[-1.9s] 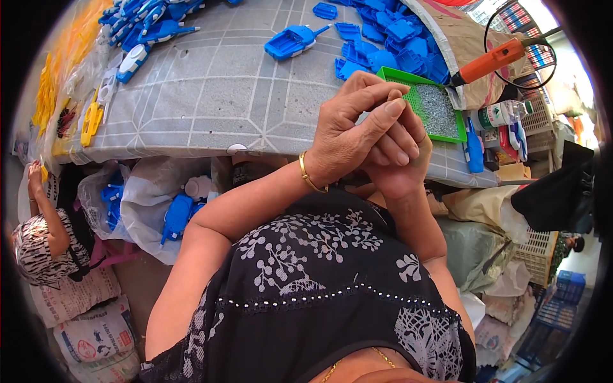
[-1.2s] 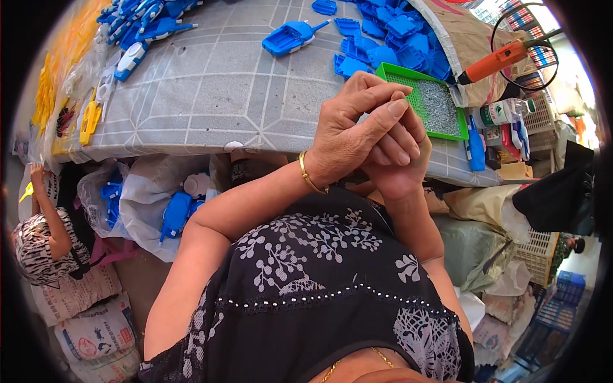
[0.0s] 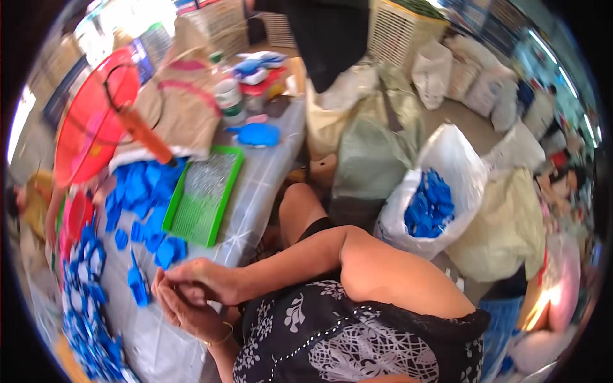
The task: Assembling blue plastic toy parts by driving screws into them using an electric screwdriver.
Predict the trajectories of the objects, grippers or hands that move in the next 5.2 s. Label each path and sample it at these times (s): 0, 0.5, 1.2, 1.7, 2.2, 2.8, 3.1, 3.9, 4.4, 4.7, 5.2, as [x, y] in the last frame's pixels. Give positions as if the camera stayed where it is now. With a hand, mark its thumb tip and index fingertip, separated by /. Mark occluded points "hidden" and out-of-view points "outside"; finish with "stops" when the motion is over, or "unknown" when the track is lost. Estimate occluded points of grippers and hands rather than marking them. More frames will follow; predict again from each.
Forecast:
left hand: [159, 289]/[161, 270] [170, 264]/[157, 245] [170, 239]/[193, 231] [186, 241]/[198, 238] [179, 237]/[195, 233] [174, 254]/[177, 251] [176, 260]/[173, 257] [169, 265]/[182, 250] [169, 290]/[179, 274] [167, 297]/[176, 283] [173, 298]/[167, 294]
right hand: [169, 269]/[182, 286] [184, 267]/[170, 276] [187, 231]/[190, 250] [185, 235]/[183, 255] [182, 249]/[174, 263] [174, 246]/[167, 257] [176, 264]/[168, 260] [216, 266]/[182, 255] [204, 275]/[171, 284] [202, 280]/[171, 293] [203, 277]/[172, 292]

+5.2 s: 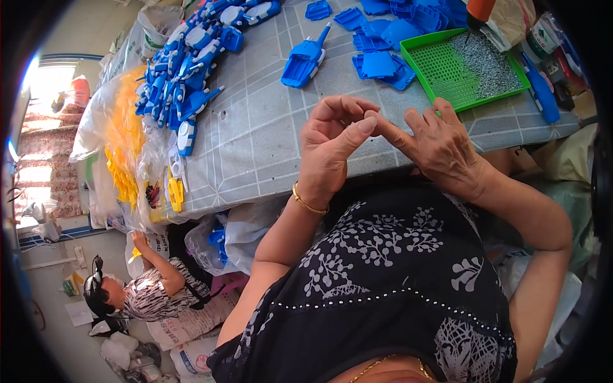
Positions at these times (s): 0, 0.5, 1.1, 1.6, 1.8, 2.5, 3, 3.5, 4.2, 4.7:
left hand: [367, 122]/[360, 109] [372, 136]/[359, 125] [377, 140]/[362, 134] [378, 144]/[364, 138] [377, 144]/[364, 139] [330, 121]/[344, 127] [318, 116]/[329, 135] [284, 110]/[299, 137] [238, 131]/[257, 151] [235, 136]/[249, 163]
right hand: [408, 133]/[367, 114] [410, 147]/[368, 126] [415, 134]/[366, 128] [413, 141]/[367, 134] [411, 144]/[367, 136] [404, 138]/[374, 111] [404, 138]/[383, 119] [409, 135]/[389, 120] [414, 130]/[395, 119] [402, 76]/[399, 92]

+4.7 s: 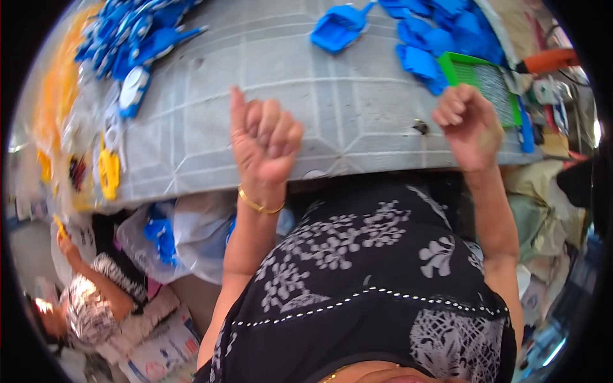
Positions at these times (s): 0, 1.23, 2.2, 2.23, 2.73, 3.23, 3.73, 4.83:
blue toy phone body with antenna: [339, 28] [339, 28] [363, 27] [359, 26] [357, 50] [375, 105] [395, 112] [372, 107]
blue plastic battery cover: [420, 62] [420, 62] hidden hidden hidden [423, 60] [414, 95] [386, 100]
blue plastic battery cover: [438, 79] [438, 79] [419, 65] [418, 64] [408, 76] [436, 109] stops
left hand: [228, 90]/[246, 133] [249, 112]/[276, 145] [333, 55]/[345, 14] [330, 50]/[345, 8] [357, 76]/[338, 38] [383, 125]/[355, 86] [394, 107]/[386, 80] [387, 128]/[366, 88]
right hand: [475, 93]/[465, 104] [424, 104]/[416, 105] [418, 78]/[411, 55] [419, 79]/[411, 57] [419, 91]/[406, 62] [430, 63]/[418, 32] [431, 93]/[417, 56] [408, 118]/[392, 86]

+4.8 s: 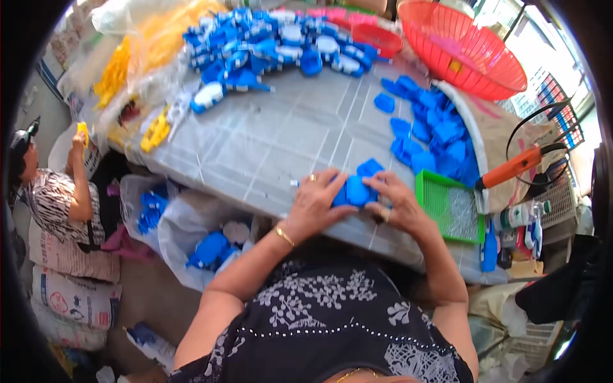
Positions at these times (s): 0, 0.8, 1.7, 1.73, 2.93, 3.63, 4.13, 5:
orange electric screwdriver: [511, 168] [511, 168] [511, 168] [511, 168] [492, 187] [496, 191] [456, 167] [444, 163]
right hand: [371, 209]/[366, 182] [374, 205]/[366, 183] [370, 206]/[365, 182] [368, 205]/[363, 182] [469, 179]/[472, 176] [480, 179]/[481, 182] [437, 146]/[436, 149] [431, 151]/[435, 153]

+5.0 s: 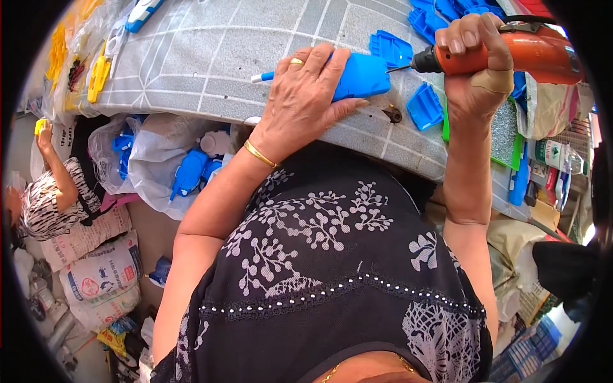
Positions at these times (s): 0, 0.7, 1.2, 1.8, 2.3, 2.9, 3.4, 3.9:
blue toy phone body with antenna: [351, 77] [345, 75] [185, 100] [182, 146] [194, 145] hidden hidden hidden
blue plastic battery cover: [369, 75] [364, 74] [205, 76] [187, 136] [199, 135] hidden hidden hidden
orange electric screwdriver: [506, 53] [484, 34] [508, 53] hidden hidden [565, 110] stops
white woven sack of blue toys: [177, 163] [177, 163] [177, 163] [177, 163] [191, 176] [189, 175] [191, 178] [181, 170]
left hand: [362, 104]/[348, 51] [353, 104]/[350, 54] [227, 105]/[177, 83] [196, 143]/[178, 136] [164, 130]/[162, 131] [215, 214]/[202, 203] [218, 247]/[218, 243] [210, 216]/[208, 207]
right hand: [485, 28]/[489, 33] [446, 18]/[455, 34] [542, 26]/[519, 31] [378, 103]/[382, 65] [232, 134]/[237, 94] [240, 116]/[247, 93] [238, 125]/[246, 106] [233, 161]/[210, 146]

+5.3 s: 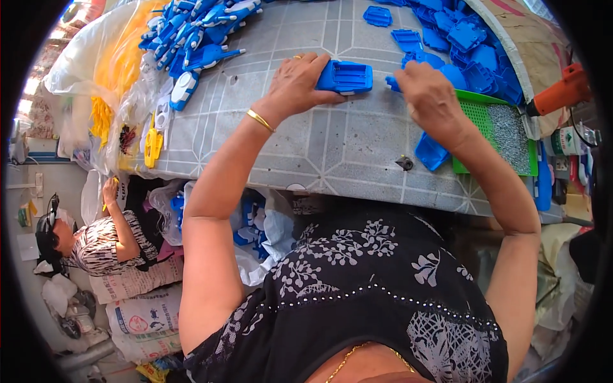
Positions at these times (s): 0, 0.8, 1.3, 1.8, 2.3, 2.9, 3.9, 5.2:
blue toy phone body with antenna: [337, 77] [350, 130] [355, 131] [359, 130] [356, 131] [352, 129] [360, 132] [361, 132]
blue plastic battery cover: [397, 83] [374, 125] [375, 126] [375, 124] [372, 124] [368, 128] [376, 129] [377, 128]
orange electric screwdriver: [559, 94] [559, 94] [559, 94] [559, 94] [559, 94] [559, 94] [552, 112] [559, 117]
left hand: [340, 102]/[326, 64] [367, 155]/[345, 108] [371, 156]/[347, 110] stops
right hand: [404, 92]/[404, 84] [386, 140]/[370, 110] [393, 142]/[370, 114] [397, 140]/[370, 118] [396, 140]/[369, 119] [386, 144]/[366, 119] [520, 102]/[522, 93] [534, 108]/[530, 90]

